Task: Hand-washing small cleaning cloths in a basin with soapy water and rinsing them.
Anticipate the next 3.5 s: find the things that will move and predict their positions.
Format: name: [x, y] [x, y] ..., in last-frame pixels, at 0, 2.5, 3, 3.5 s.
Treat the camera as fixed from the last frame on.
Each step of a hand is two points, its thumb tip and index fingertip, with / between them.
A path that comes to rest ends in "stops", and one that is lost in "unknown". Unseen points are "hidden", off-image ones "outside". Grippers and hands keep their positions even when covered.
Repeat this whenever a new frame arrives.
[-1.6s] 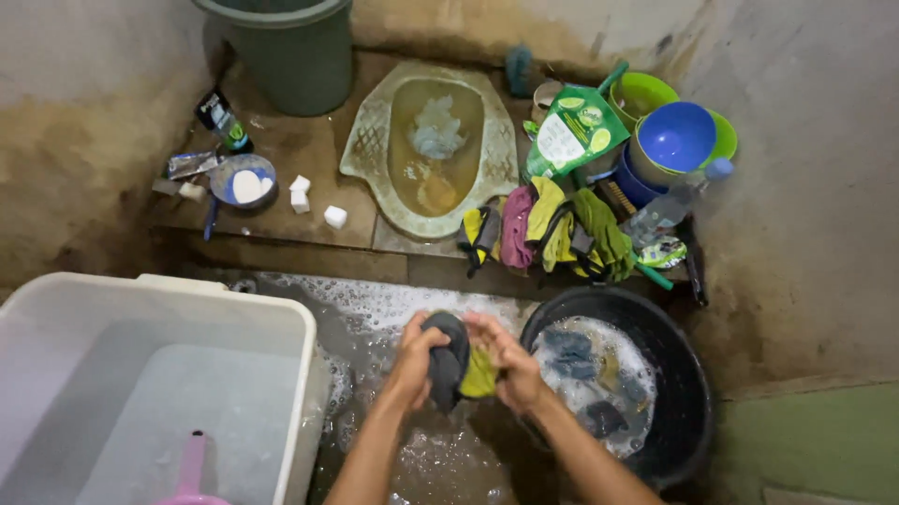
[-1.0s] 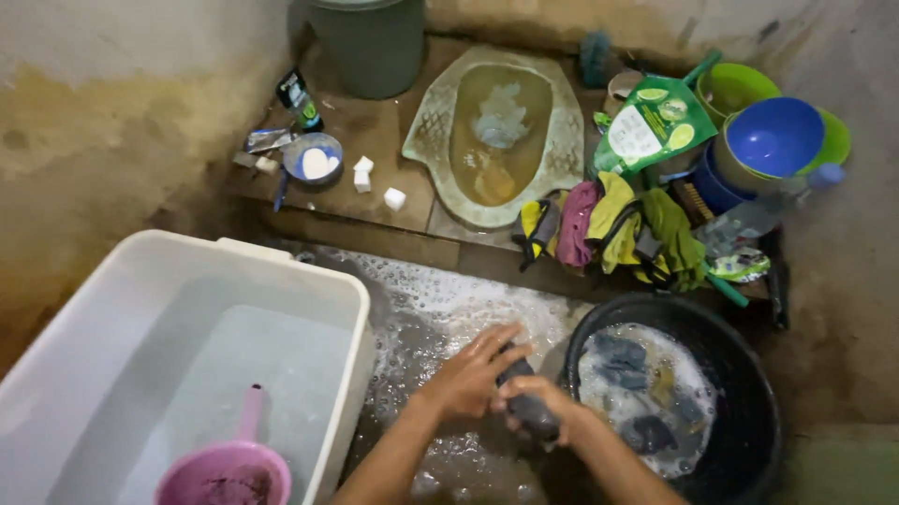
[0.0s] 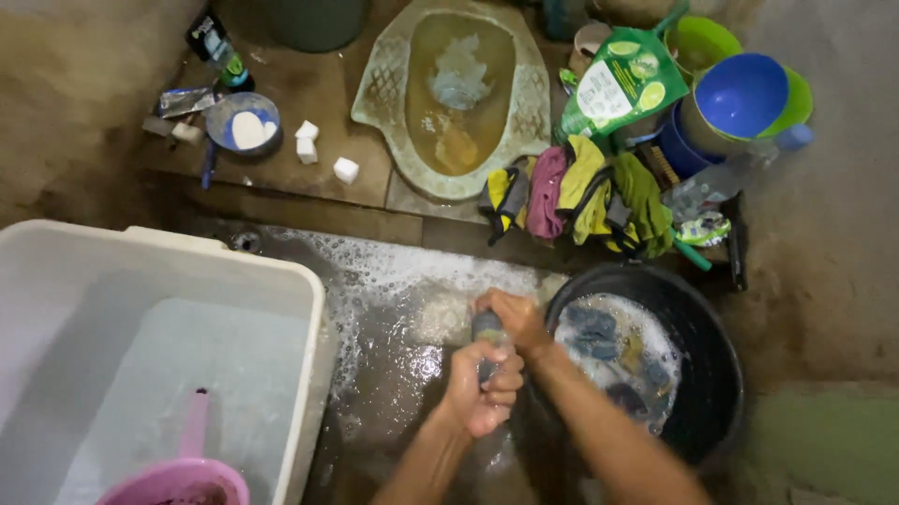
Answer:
pink water dipper: [178, 480] [73, 475] [117, 463] [394, 277]
right hand: [477, 310]/[482, 308] [149, 442]/[195, 397] [215, 460]/[204, 477] [443, 432]/[434, 410]

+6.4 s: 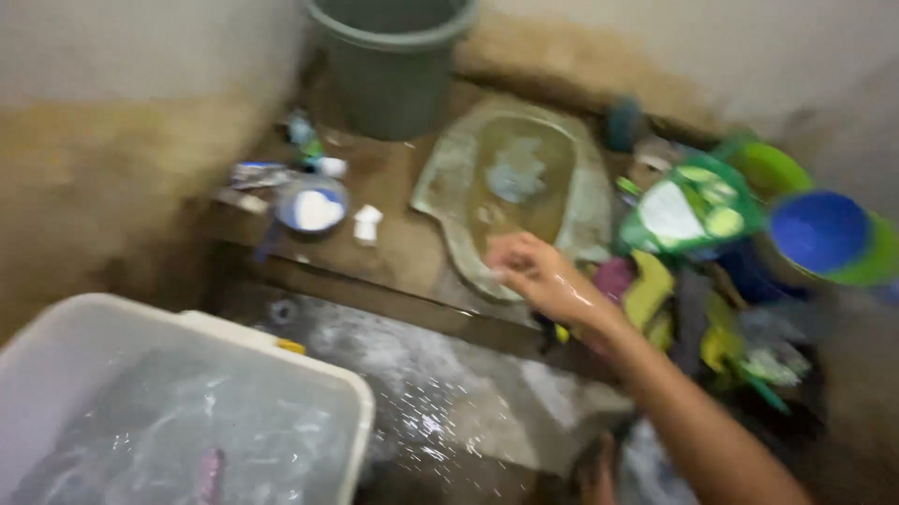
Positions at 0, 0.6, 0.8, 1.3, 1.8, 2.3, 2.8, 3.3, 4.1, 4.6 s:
blue-grey cloth: hidden [641, 478] [713, 487] outside outside outside outside [584, 450] outside [508, 469]
left hand: [622, 490]/[606, 440] outside/[600, 437] outside/[594, 435] outside/[740, 500] [752, 470]/[734, 472] [635, 477]/[640, 455] outside/[690, 441] [552, 484]/[559, 439] outside/[548, 473] [496, 496]/[500, 473]
right hand: [495, 272]/[491, 262] outside/[647, 484] outside outside/[787, 487] outside outside/[613, 493] outside/[779, 486] [630, 448]/[628, 433] outside [520, 486]/[516, 483]

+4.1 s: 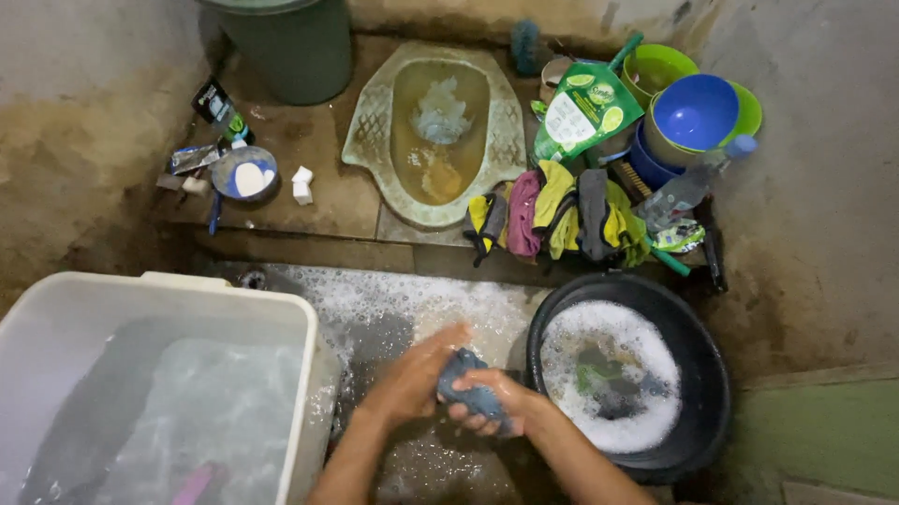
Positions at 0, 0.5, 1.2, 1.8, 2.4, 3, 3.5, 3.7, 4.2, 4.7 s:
blue-grey cloth: [472, 389] [459, 361] [467, 362] [513, 195] [505, 216] stops
green cloth: [596, 379] [596, 379] hidden hidden [594, 380] [663, 346] [661, 369] [662, 361] [660, 357] [636, 369]
left hand: [443, 385]/[477, 347] [456, 388]/[459, 371] [488, 375]/[475, 376] [470, 345]/[450, 330] [498, 340]/[502, 325] [636, 365]/[611, 348] [619, 338]/[614, 336] [624, 325]/[610, 333] [628, 311]/[635, 315] [635, 369]/[640, 345]
right hand: [449, 387]/[440, 403] [465, 369]/[463, 368] [442, 342]/[440, 339] [496, 227]/[521, 191] [606, 394]/[606, 384] [654, 349]/[681, 337] [702, 382]/[694, 359] [728, 378]/[699, 362] [698, 391]/[678, 368] [611, 386]/[608, 374]

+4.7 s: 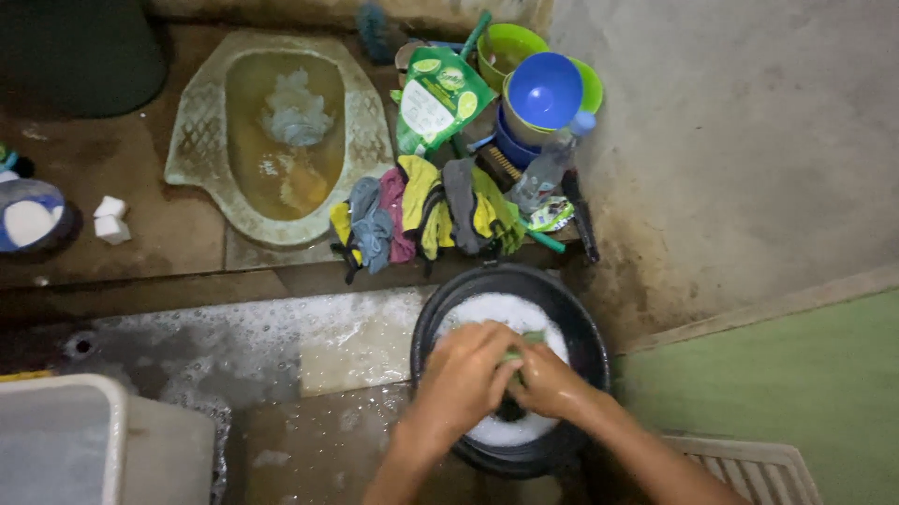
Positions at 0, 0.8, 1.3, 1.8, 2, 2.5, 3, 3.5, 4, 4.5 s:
green cloth: [517, 365] [476, 353] [331, 345] [311, 381] [314, 359] [343, 370] [342, 409] [346, 427] [362, 449] [347, 353]
left hand: [513, 367]/[514, 342] [469, 417]/[439, 301] [290, 338]/[323, 296] [291, 339]/[321, 340] [285, 349]/[309, 335] [341, 416]/[296, 342] [336, 373]/[334, 375] [362, 467]/[364, 470] [385, 490]/[395, 457] [363, 389]/[367, 391]
right hand: [505, 379]/[502, 367] [491, 320]/[494, 322] [411, 331]/[407, 319] [322, 413]/[329, 374] [352, 366]/[347, 372] [329, 397]/[347, 405] [321, 432]/[329, 428] [342, 408]/[350, 405] [334, 423]/[346, 416] [400, 372]/[388, 307]

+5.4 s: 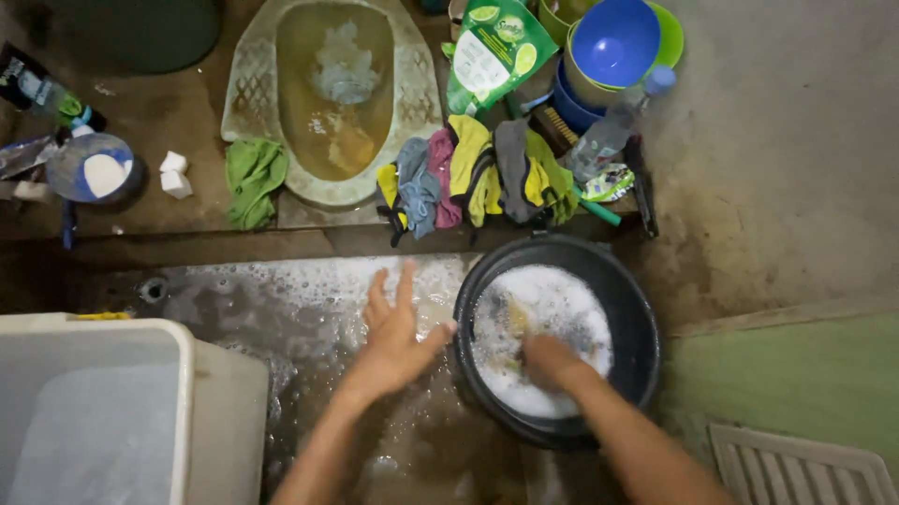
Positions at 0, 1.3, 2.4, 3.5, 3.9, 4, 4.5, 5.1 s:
dark grey and lime cloth: [531, 353] [542, 338] [384, 339] [401, 329] [394, 348] [398, 352] [396, 361] [371, 342]
left hand: [453, 324]/[412, 263] [450, 381]/[453, 333] [318, 358]/[314, 315] [383, 356]/[386, 319] [376, 322]/[362, 320] [358, 318]/[385, 314] [342, 325]/[383, 303] [366, 337]/[366, 333]
right hand: [533, 367]/[533, 362] [532, 336]/[532, 313] [440, 315]/[426, 312] [464, 284]/[447, 314] [378, 367]/[375, 320] [366, 378]/[374, 328] [386, 376]/[363, 377] [381, 366]/[387, 351]

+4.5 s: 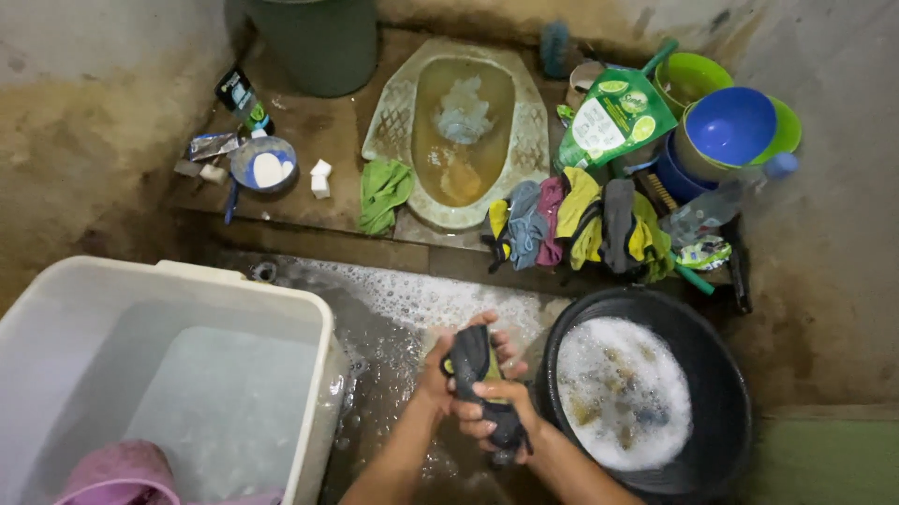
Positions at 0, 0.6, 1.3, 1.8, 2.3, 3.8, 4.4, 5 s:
dark grey and lime cloth: [480, 379] [450, 358] [424, 231] [337, 201] stops
olive-yellow cloth: [612, 389] [612, 389] hidden hidden [599, 380] [550, 370] [441, 368] [493, 361]
left hand: [451, 331]/[485, 320] [458, 350]/[457, 347] [431, 336]/[382, 310] [464, 342]/[453, 310] [531, 360]/[534, 343] [525, 350]/[530, 316] [459, 331]/[448, 296] [481, 419]/[504, 348]
right hand: [479, 388]/[454, 386] [463, 382]/[467, 369] [408, 247]/[436, 221] [560, 317]/[567, 307] [632, 393]/[619, 391] [636, 281]/[628, 292] [447, 392]/[448, 383] [496, 350]/[495, 359]

